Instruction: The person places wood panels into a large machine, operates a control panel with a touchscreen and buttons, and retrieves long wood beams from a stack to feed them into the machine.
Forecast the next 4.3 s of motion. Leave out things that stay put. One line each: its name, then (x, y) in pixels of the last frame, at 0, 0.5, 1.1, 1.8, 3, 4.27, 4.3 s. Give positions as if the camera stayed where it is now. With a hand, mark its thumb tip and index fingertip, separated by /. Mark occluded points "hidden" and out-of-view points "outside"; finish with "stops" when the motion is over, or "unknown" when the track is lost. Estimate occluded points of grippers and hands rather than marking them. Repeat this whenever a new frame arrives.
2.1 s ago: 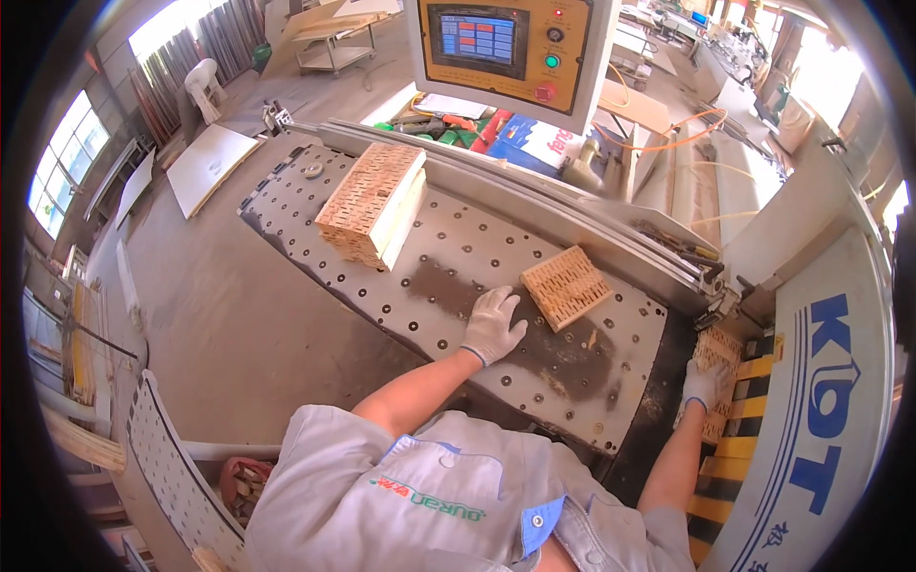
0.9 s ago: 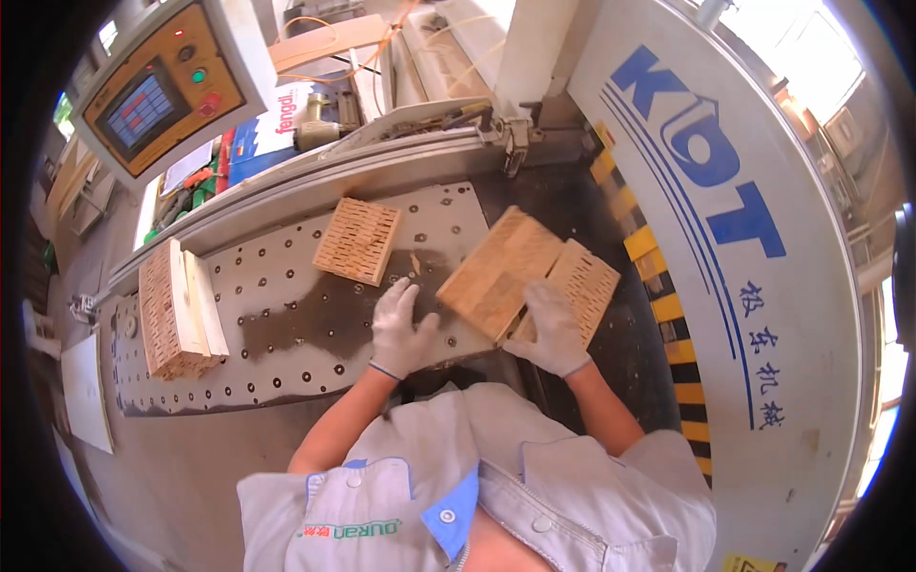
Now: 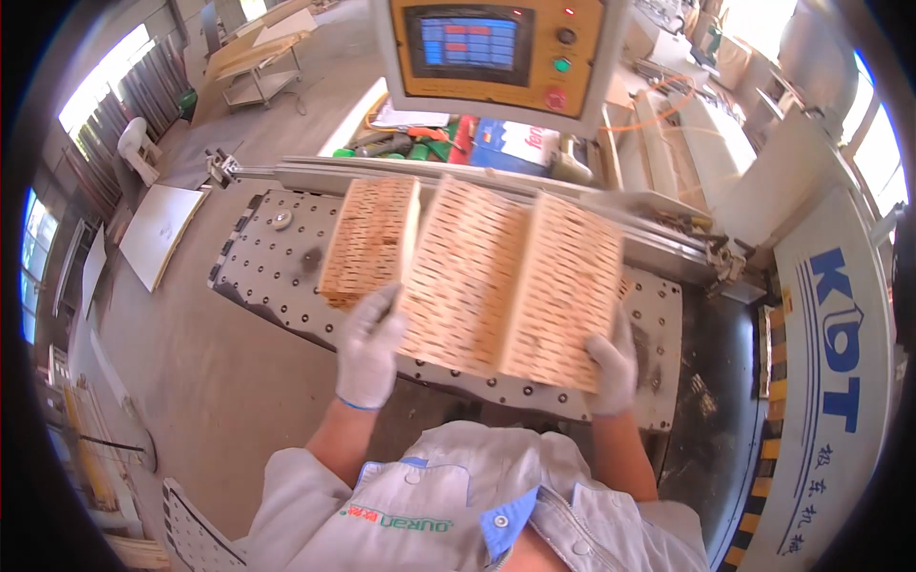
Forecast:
short slotted wood panel: (461, 276) (331, 243) hidden hidden hidden hidden hidden
short slotted wood panel: (567, 293) (369, 233) stops
long slotted wood beam: hidden hidden hidden hidden (697, 399) (319, 566) outside
left hand: (396, 317)/(400, 291) (308, 256)/(327, 247) (550, 365)/(558, 331) (574, 350)/(581, 312) (607, 403)/(621, 360) outside outside
right hand: (590, 344)/(598, 294) (399, 246)/(424, 216) (710, 361)/(734, 361) (746, 337)/(765, 342) (627, 420)/(624, 426) (203, 547)/(206, 547) (190, 536)/(193, 536)

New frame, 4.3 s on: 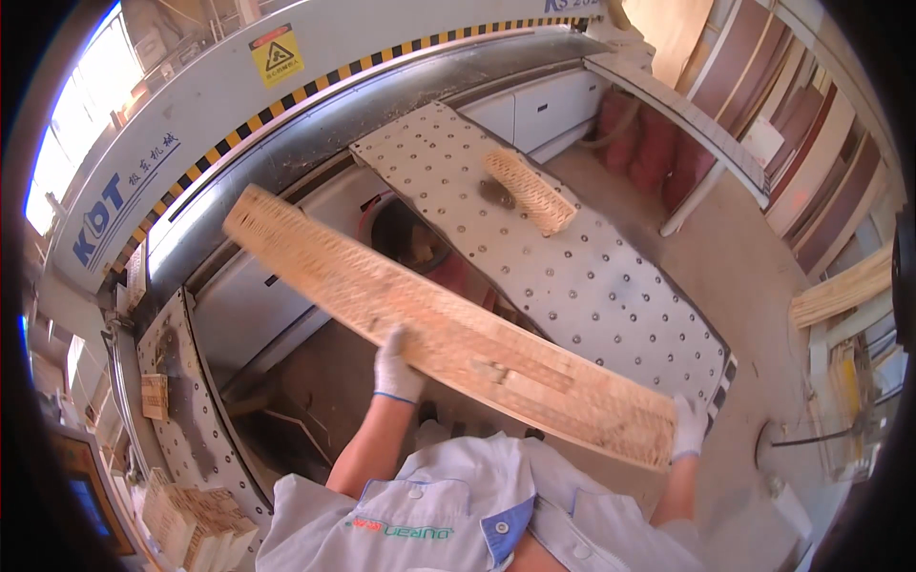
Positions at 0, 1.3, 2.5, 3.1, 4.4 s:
short slotted wood panel: (169, 518) (169, 518) (169, 518) (169, 518) (173, 542)
long slotted wood beam: (451, 340) hidden hidden hidden (317, 340)
short slotted wood panel: (137, 272) (137, 272) (139, 283) (136, 289) (138, 294)
left hand: (397, 325)/(406, 313) (226, 377)/(195, 380) (158, 373)/(135, 384) unknown
right hand: (676, 400)/(677, 397) (211, 269)/(215, 257) (145, 285)/(151, 268) (141, 289)/(147, 276) (142, 291)/(144, 275)

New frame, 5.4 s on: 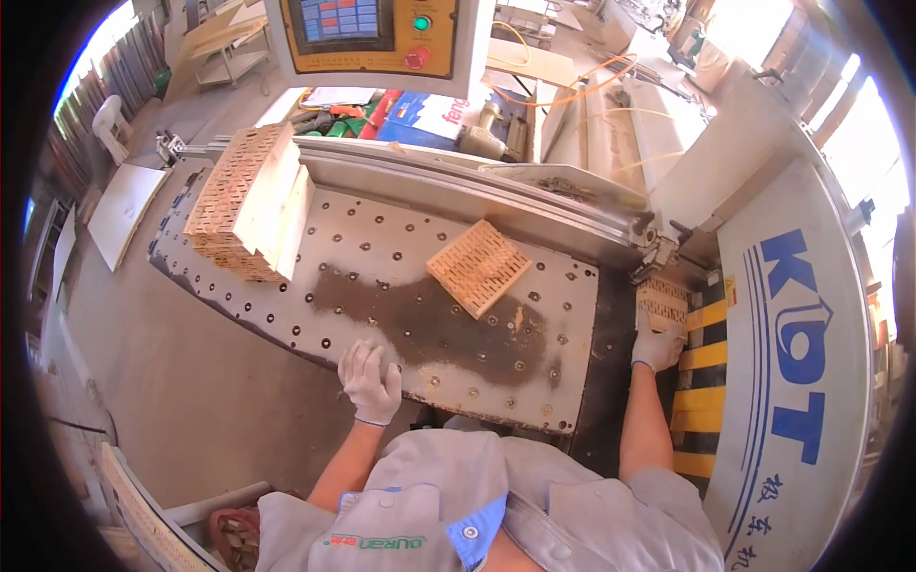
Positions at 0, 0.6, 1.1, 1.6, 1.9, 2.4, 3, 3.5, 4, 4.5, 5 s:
short slotted wood panel: (661, 307) (662, 309) (665, 305) (664, 307) (662, 309) (662, 309) (663, 310) (664, 310) (666, 313) (529, 371) (233, 273)
left hand: (392, 368)/(380, 350) (396, 369)/(384, 353) (397, 368)/(385, 353) (397, 369)/(387, 356) (397, 368)/(387, 354) (397, 368)/(386, 355) (398, 368)/(386, 353) (398, 368)/(386, 353) (393, 373)/(380, 357) (438, 408)/(443, 415) (220, 347)/(227, 327)
right hand: (642, 314)/(678, 325) (646, 318)/(680, 329) (647, 318)/(685, 329) (639, 316)/(667, 307) (641, 314)/(665, 304) (641, 315)/(664, 306) (640, 315)/(665, 305) (640, 315)/(665, 305) (641, 319)/(665, 308) (514, 408)/(529, 381) (655, 321)/(684, 313)

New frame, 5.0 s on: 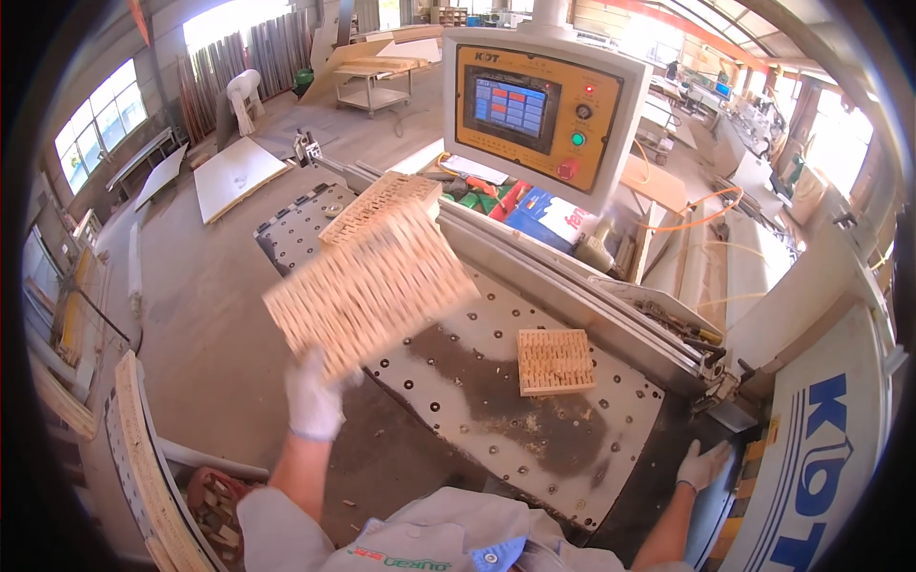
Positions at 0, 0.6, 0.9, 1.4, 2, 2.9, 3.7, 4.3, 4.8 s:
short slotted wood panel: (372, 290) (380, 208) stops
short slotted wood panel: hidden hidden hidden (722, 462) (713, 436) (715, 442) (715, 434) (717, 421) (716, 424)
left hand: (319, 343)/(328, 330) (337, 235)/(350, 245) (390, 349)/(385, 343) (443, 403)/(436, 379) (442, 403)/(437, 380) (579, 241)/(577, 200) (452, 402)/(439, 378) stops
right hand: (697, 445)/(726, 442) (732, 436)/(747, 443) (731, 453)/(746, 459) (711, 459)/(728, 486) (691, 425)/(714, 454) (674, 437)/(702, 453) (685, 437)/(702, 450) (681, 433)/(704, 441) (673, 431)/(700, 428)

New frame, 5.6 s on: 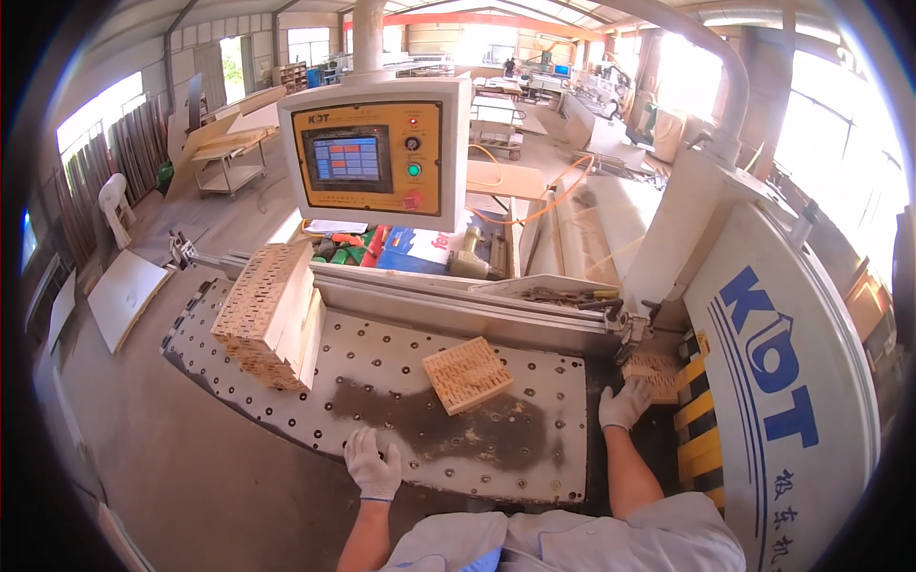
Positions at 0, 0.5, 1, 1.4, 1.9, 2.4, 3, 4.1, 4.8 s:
short slotted wood panel: (653, 376) (652, 376) (652, 377) (652, 376) (653, 377) (654, 374) (651, 375) (400, 459) (246, 281)
left hand: (391, 449)/(373, 432) (390, 449)/(371, 432) (390, 449)/(371, 433) (390, 448)/(372, 432) (391, 450)/(373, 433) (392, 448)/(373, 432) (393, 447)/(373, 431) (338, 482)/(340, 463) (208, 360)/(194, 350)

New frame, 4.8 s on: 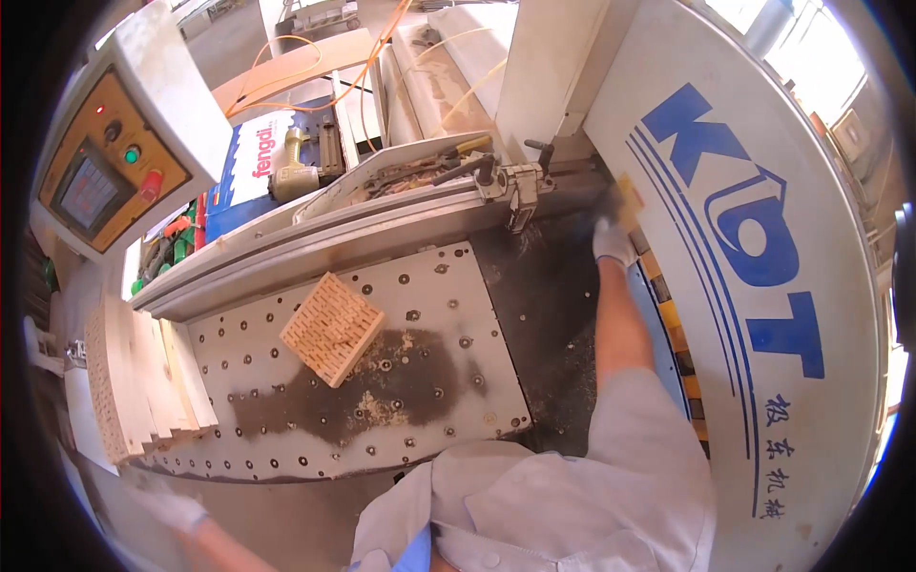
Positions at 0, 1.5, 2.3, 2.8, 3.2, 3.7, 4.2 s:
left hand: (139, 491)/(130, 485) (165, 192)/(125, 176) (337, 441)/(307, 428) (337, 446)/(313, 437) stops
right hand: (591, 215)/(615, 213) (513, 264)/(558, 249) (513, 263)/(554, 250) (516, 258)/(558, 245) stops

